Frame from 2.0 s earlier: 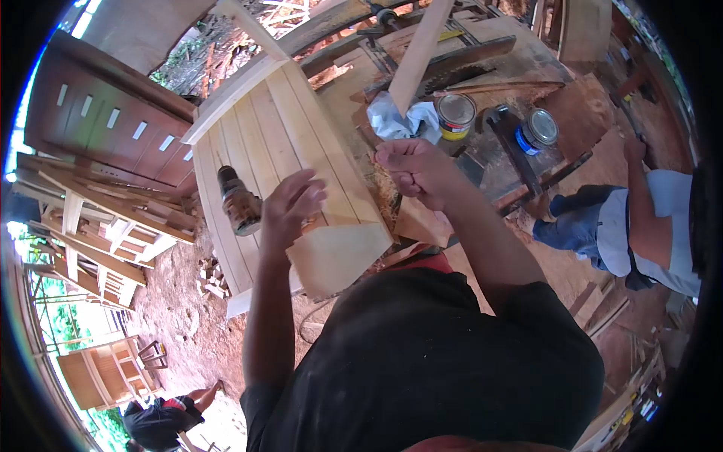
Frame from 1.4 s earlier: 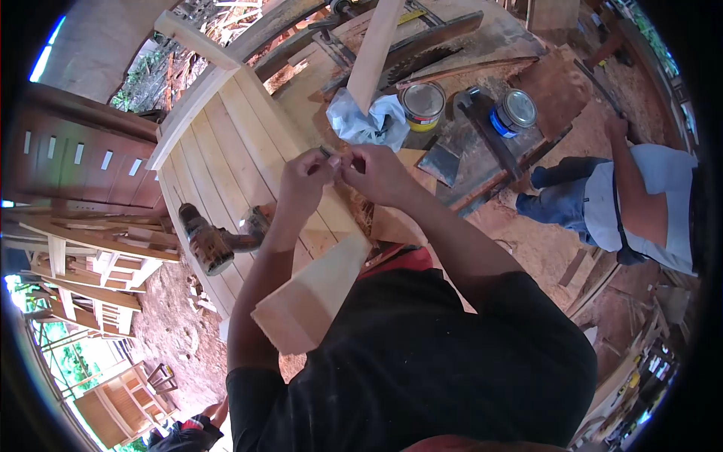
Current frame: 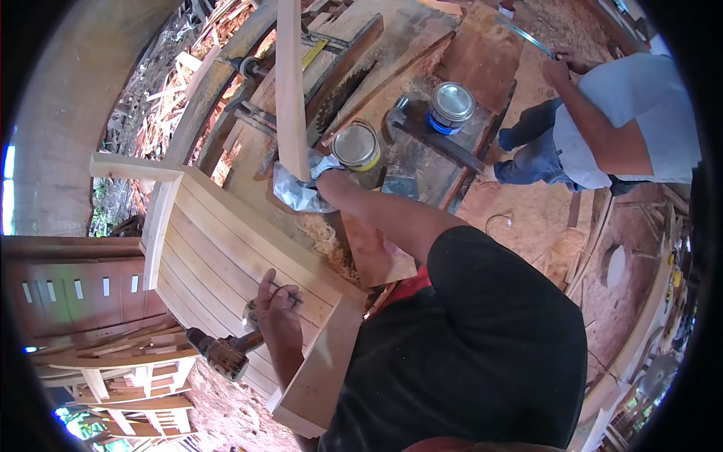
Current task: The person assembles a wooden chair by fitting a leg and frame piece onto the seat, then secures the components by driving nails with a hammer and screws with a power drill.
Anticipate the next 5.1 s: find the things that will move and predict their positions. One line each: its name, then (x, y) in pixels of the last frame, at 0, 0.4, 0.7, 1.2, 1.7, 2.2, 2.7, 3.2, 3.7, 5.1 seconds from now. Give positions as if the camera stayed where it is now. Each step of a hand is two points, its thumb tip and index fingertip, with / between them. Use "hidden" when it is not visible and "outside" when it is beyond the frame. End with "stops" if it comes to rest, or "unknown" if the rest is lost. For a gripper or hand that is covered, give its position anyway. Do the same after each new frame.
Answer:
bunch of long nails: (287, 293) (295, 291) (294, 292) (293, 295) (293, 299) (297, 301) (293, 299) (291, 296) (285, 274) (260, 296)
left hand: (283, 292)/(272, 271) (290, 291)/(280, 269) (289, 291)/(282, 271) (288, 293)/(280, 274) (290, 294)/(284, 276) (292, 296)/(286, 277) (290, 296)/(284, 278) (273, 283)/(281, 277) (266, 255)/(281, 252) (246, 288)/(252, 285)
right hand: (327, 190)/(328, 191) (325, 188)/(327, 188) (325, 193)/(327, 191) (319, 191)/(322, 187) (319, 185)/(326, 183) (318, 186)/(326, 183) (326, 188)/(331, 181) (323, 195)/(338, 194) (268, 262)/(283, 265) (319, 272)/(328, 261)

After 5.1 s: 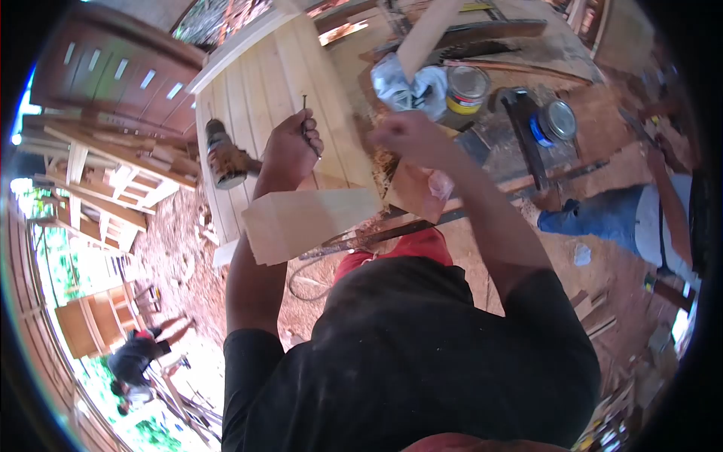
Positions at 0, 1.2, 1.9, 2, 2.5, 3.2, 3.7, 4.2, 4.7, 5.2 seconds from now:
claw hammer with wooden handle: (526, 139) (526, 139) (526, 139) (526, 139) (520, 131) (415, 331) (340, 280) (343, 274) (329, 274) (258, 405)
bunch of long nails: (307, 129) (305, 167) hidden hidden hidden hidden hidden hidden hidden hidden
left hand: (301, 113)/(308, 114) (295, 147)/(300, 140) (298, 165)/(299, 158) (267, 197)/(271, 188) (266, 227)/(262, 216) (322, 217)/(328, 209) (326, 222)/(328, 213) (330, 230)/(326, 211) (319, 236)/(309, 212) (319, 232)/(309, 211)
right hand: (380, 139)/(390, 141) (413, 98)/(413, 99) (445, 116)/(452, 101) (514, 141)/(526, 128) (520, 160)/(529, 157) (386, 343)/(395, 341) (324, 299)/(344, 294) (330, 301)/(349, 296) (320, 296)/(338, 294) (252, 385)/(268, 361)

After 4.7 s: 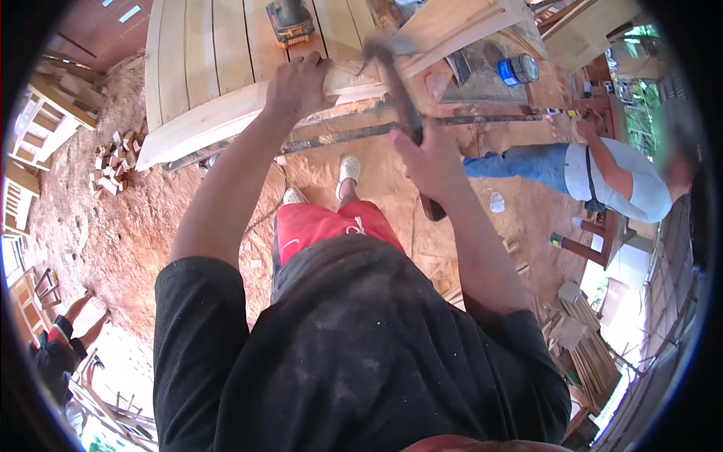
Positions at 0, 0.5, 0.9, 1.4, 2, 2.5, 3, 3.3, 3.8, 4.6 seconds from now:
claw hammer with wooden handle: (403, 107) (607, 158) (569, 104) (401, 121) (368, 173) (236, 98) (282, 56) hidden hidden hidden
small square wood block: hidden hidden hidden hidden (255, 132) (255, 132) (255, 132) (255, 132) (258, 131) (232, 168)
left hand: (332, 98)/(326, 68) (330, 95)/(323, 67) (333, 97)/(326, 65) (327, 94)/(321, 67) (293, 114)/(289, 87) (244, 283)/(248, 288) (242, 206)/(249, 210) (240, 153)/(244, 155) (260, 135)/(261, 139) (232, 168)/(235, 169)
right hand: (402, 129)/(414, 133) (583, 128)/(545, 110) (547, 106)/(531, 111) (393, 141)/(403, 147) (375, 206)/(388, 199) (260, 121)/(265, 94) (288, 87)/(296, 61) (331, 63)/(337, 47) (286, 83)/(296, 67) (278, 92)/(286, 76)

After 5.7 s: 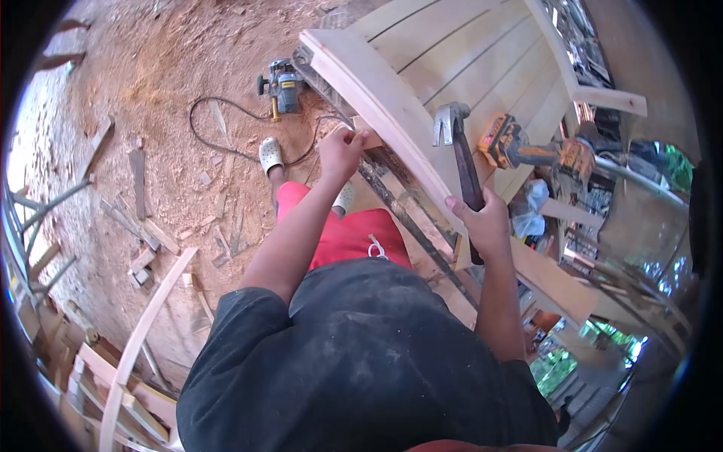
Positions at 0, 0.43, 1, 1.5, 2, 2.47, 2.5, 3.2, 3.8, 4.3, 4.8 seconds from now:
claw hammer with wooden handle: (465, 169) (471, 228) (472, 302) (467, 311) (486, 257) (487, 257) (488, 258) (486, 259) (472, 325) (496, 302) (477, 295)
left hand: (363, 136)/(355, 145) (363, 128)/(356, 140) (440, 219)/(452, 196) (456, 219)/(484, 199) (452, 213)/(483, 195) (453, 214)/(485, 198) (453, 214)/(485, 197) (456, 213)/(483, 197) (457, 214)/(478, 191) stops
right hand: (448, 201)/(466, 200) (444, 250)/(457, 258) (455, 319)/(457, 310) (455, 313)/(459, 305) (473, 263)/(478, 258) (473, 265)/(480, 260) (474, 266)/(480, 260) (475, 263)/(482, 255) (457, 321)/(456, 321) (490, 304)/(486, 309) (477, 295)/(473, 299)

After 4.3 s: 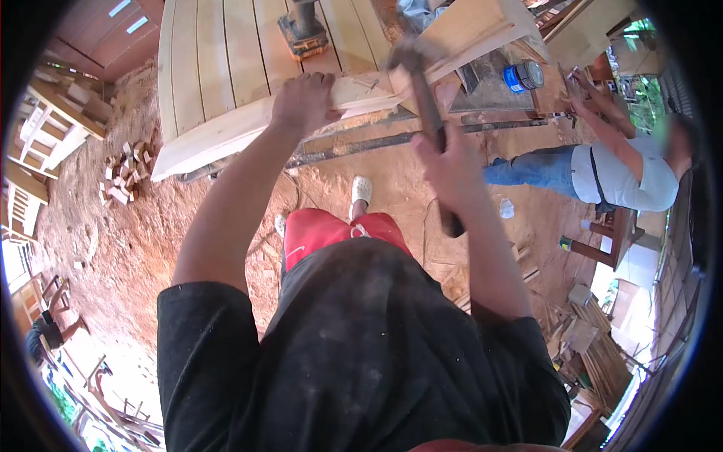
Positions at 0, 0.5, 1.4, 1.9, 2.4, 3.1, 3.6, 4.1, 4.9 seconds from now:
claw hammer with wooden handle: (430, 122) (411, 140) (442, 178) (435, 98) (427, 89) (493, 157) (484, 93) (418, 125) (639, 161)
left hand: (339, 113)/(326, 84) (339, 109)/(326, 81) (343, 111)/(330, 78) (365, 105)/(353, 74) (371, 113)/(361, 81) (339, 112)/(325, 81) (323, 114)/(310, 87) stops
right hand: (420, 134)/(439, 137) (404, 142)/(420, 145) (430, 202)/(437, 196) (427, 114)/(426, 105) (424, 106)/(420, 94) (473, 177)/(475, 173) (477, 127)/(483, 131) (424, 141)/(421, 151) (616, 120)/(605, 91)

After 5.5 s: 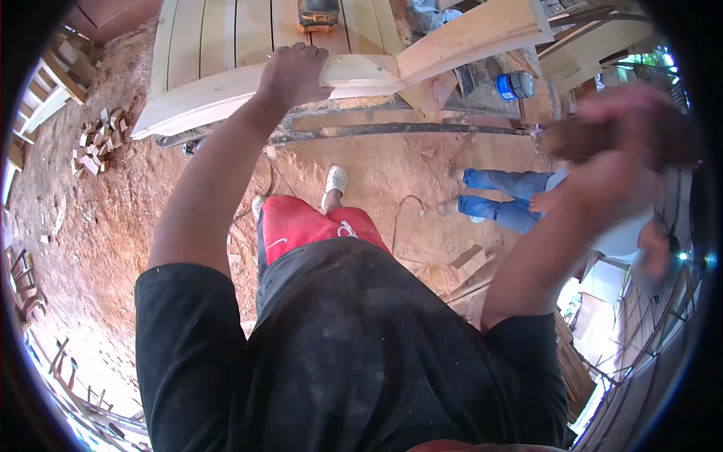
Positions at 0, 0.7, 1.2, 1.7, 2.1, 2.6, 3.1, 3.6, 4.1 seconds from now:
claw hammer with wooden handle: (633, 138) (611, 127) (543, 80) (403, 129) (423, 217) (491, 117) (494, 104) stops
left hand: (327, 86)/(317, 59) (325, 84)/(316, 60) (329, 85)/(318, 60) (330, 87)/(319, 58) (383, 77)/(349, 55) (382, 72)/(364, 51) (490, 53)/(475, 10) (482, 51)/(464, 16) (458, 45)/(455, 8)
right hand: (586, 91)/(589, 88) (647, 107)/(621, 95) (481, 81)/(489, 87) (393, 159)/(403, 161) (414, 235)/(418, 240) (483, 131)/(490, 138) (485, 117)/(488, 125) stops

